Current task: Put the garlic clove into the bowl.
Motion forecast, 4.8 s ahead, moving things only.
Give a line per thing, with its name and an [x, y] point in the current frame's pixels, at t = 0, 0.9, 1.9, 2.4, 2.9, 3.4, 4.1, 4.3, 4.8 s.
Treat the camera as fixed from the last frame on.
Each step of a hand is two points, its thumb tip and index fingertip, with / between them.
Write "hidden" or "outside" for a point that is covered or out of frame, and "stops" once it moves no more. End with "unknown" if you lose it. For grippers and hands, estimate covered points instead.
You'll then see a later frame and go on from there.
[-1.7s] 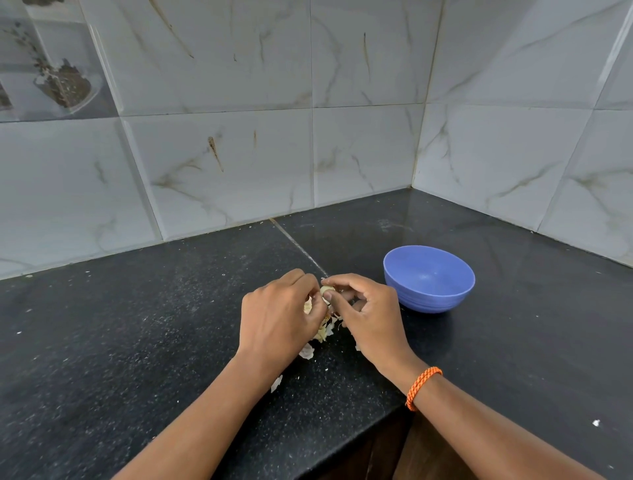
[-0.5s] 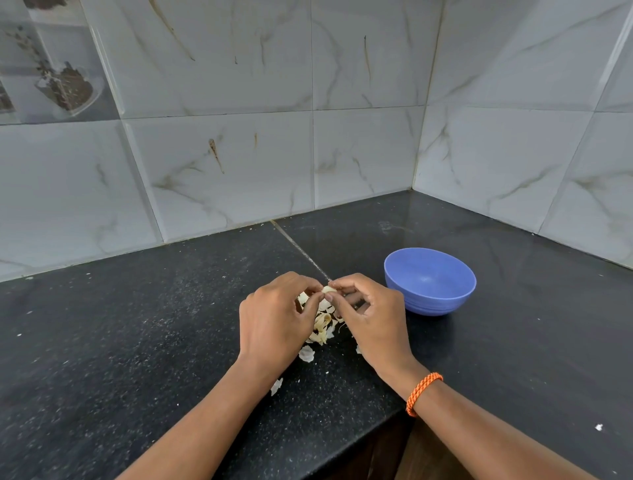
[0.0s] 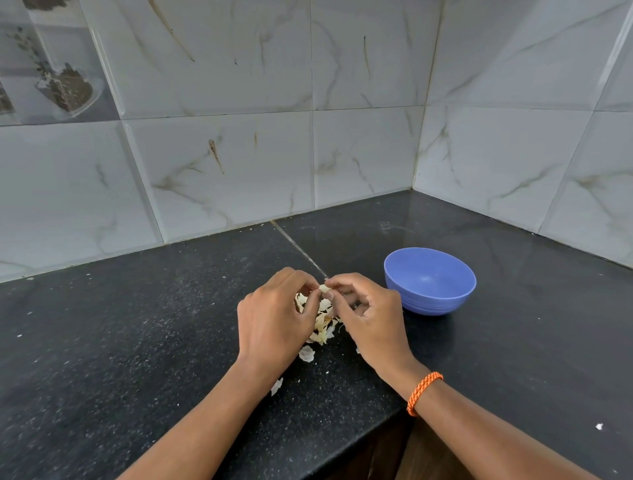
left hand: [315, 288]/[314, 290] [313, 290]/[317, 277] [327, 293]/[319, 297] [307, 292]/[317, 285] [302, 301]/[309, 294] [280, 318]/[294, 309] [308, 301]/[302, 302] [304, 299]/[301, 302] [297, 295]/[300, 298]
right hand: [331, 294]/[330, 282] [339, 288]/[336, 278] [338, 292]/[337, 282] [388, 250]/[395, 231] [380, 263]/[363, 256] [281, 341]/[295, 339] [306, 297]/[304, 292] [308, 295]/[306, 292] [318, 281]/[310, 285]

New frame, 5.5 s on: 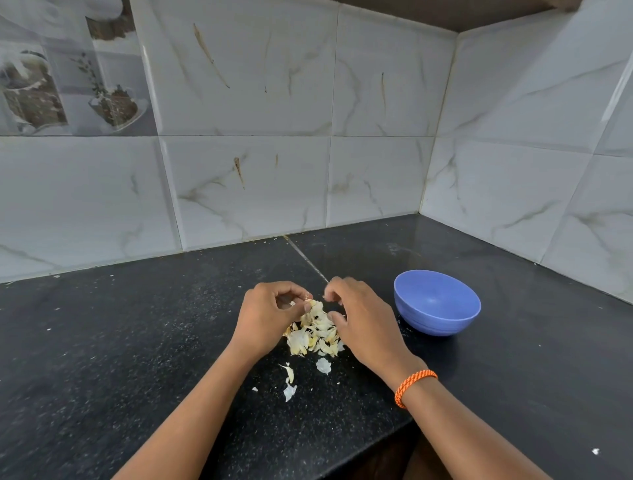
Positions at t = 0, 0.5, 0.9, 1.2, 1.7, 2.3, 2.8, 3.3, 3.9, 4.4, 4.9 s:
pale garlic clove: [307, 302] [336, 309] [342, 307] [344, 303] [369, 319] hidden hidden [336, 314] hidden hidden [341, 311]
left hand: [309, 303]/[310, 300] [333, 311]/[331, 307] [337, 310]/[335, 306] [336, 310]/[334, 304] [337, 329]/[345, 324] [312, 312]/[327, 310] [350, 346]/[353, 337] [324, 333]/[328, 333] [325, 322]/[335, 316] [319, 308]/[330, 302] [345, 319]/[338, 310]
right hand: [328, 310]/[326, 298] [338, 312]/[335, 305] [347, 302]/[340, 305] [349, 304]/[344, 296] [367, 320]/[361, 317] [340, 308]/[336, 316] [369, 329]/[361, 328] [346, 310]/[338, 313] [360, 300]/[358, 306] [357, 327]/[352, 334] [351, 312]/[346, 302]

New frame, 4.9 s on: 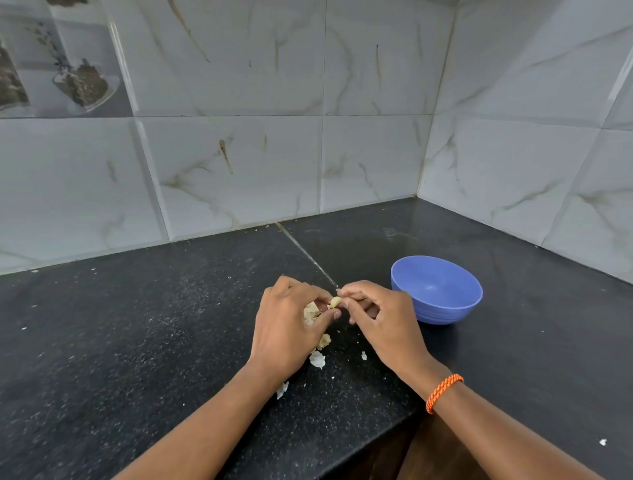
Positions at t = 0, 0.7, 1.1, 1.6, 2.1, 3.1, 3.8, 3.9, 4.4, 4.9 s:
left hand: [339, 310]/[332, 301] [329, 302]/[337, 301] [337, 313]/[339, 302] [337, 307]/[337, 295] [334, 304]/[334, 301] [324, 296]/[326, 300] [319, 307]/[326, 297] [329, 306]/[334, 295] [331, 301]/[331, 300] [327, 298]/[329, 304]
right hand: [346, 302]/[340, 292] [347, 300]/[337, 294] [353, 300]/[343, 291] [346, 302]/[339, 283] [342, 303]/[338, 285] [334, 310]/[336, 281] [345, 302]/[345, 279] [345, 302]/[345, 277] [340, 306]/[342, 277] [341, 305]/[339, 277]

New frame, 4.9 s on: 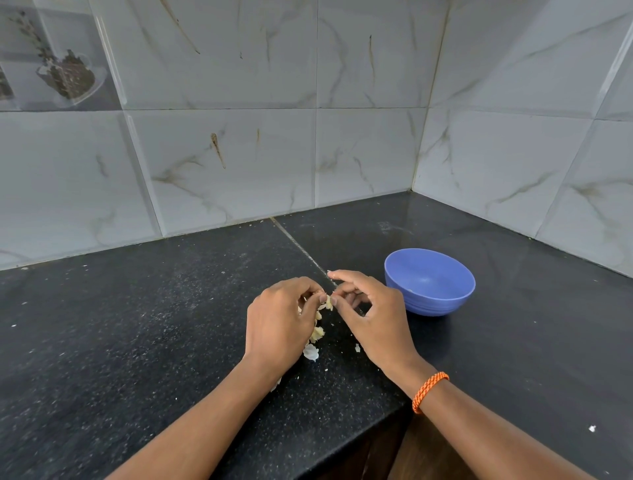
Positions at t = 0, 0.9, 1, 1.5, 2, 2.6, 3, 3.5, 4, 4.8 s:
pale garlic clove: [328, 301] [334, 297] [333, 296] [331, 294] [335, 292] [331, 289] [334, 288] [333, 288] [339, 283] [330, 290]
left hand: [320, 291]/[322, 297] [324, 293]/[325, 296] [322, 292]/[323, 294] [325, 295]/[326, 288] [314, 287]/[319, 286] [326, 288]/[325, 294] [331, 293]/[331, 294] [329, 292]/[332, 298] [327, 293]/[328, 295] [326, 289]/[331, 284]
right hand: [334, 298]/[332, 270] [355, 282]/[342, 263] [355, 283]/[343, 266] [335, 296]/[337, 266] [340, 294]/[343, 265] [338, 288]/[344, 265] [341, 290]/[344, 263] [339, 290]/[336, 281] [346, 287]/[341, 278] [342, 292]/[337, 283]

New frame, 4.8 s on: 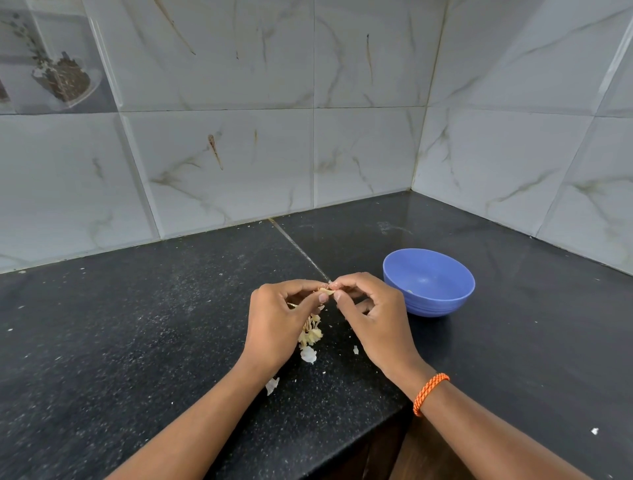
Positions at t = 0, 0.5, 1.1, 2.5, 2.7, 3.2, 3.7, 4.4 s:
pale garlic clove: [327, 292] [331, 295] [331, 297] [317, 282] [317, 285] [322, 288] [324, 289] [325, 292]
left hand: [323, 291]/[328, 285] [326, 295]/[330, 291] [327, 294]/[334, 294] [321, 289]/[328, 273] [316, 288]/[328, 272] [319, 289]/[322, 267] [317, 289]/[319, 262] [325, 294]/[318, 262]
right hand: [340, 293]/[335, 284] [332, 299]/[334, 301] [329, 299]/[333, 305] [350, 285]/[337, 285] [346, 285]/[338, 287] [341, 286]/[334, 275] [338, 291]/[339, 272] [335, 293]/[337, 265]

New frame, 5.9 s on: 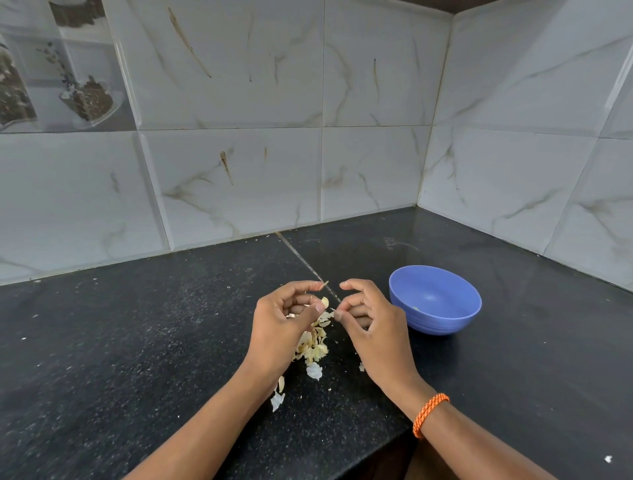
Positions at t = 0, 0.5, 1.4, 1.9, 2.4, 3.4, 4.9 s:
pale garlic clove: [324, 302] [325, 305] [323, 307] [328, 316] [328, 313] [327, 304] [333, 309]
left hand: [321, 302]/[321, 285] [320, 304]/[323, 290] [315, 306]/[325, 295] [324, 313]/[335, 305] [323, 310]/[333, 297] [321, 304]/[324, 286] [324, 306]/[331, 304]
right hand: [338, 311]/[342, 286] [339, 318]/[335, 287] [343, 303]/[336, 285] [342, 305]/[343, 277] [350, 295]/[343, 279] [347, 305]/[339, 282] [346, 307]/[344, 292]

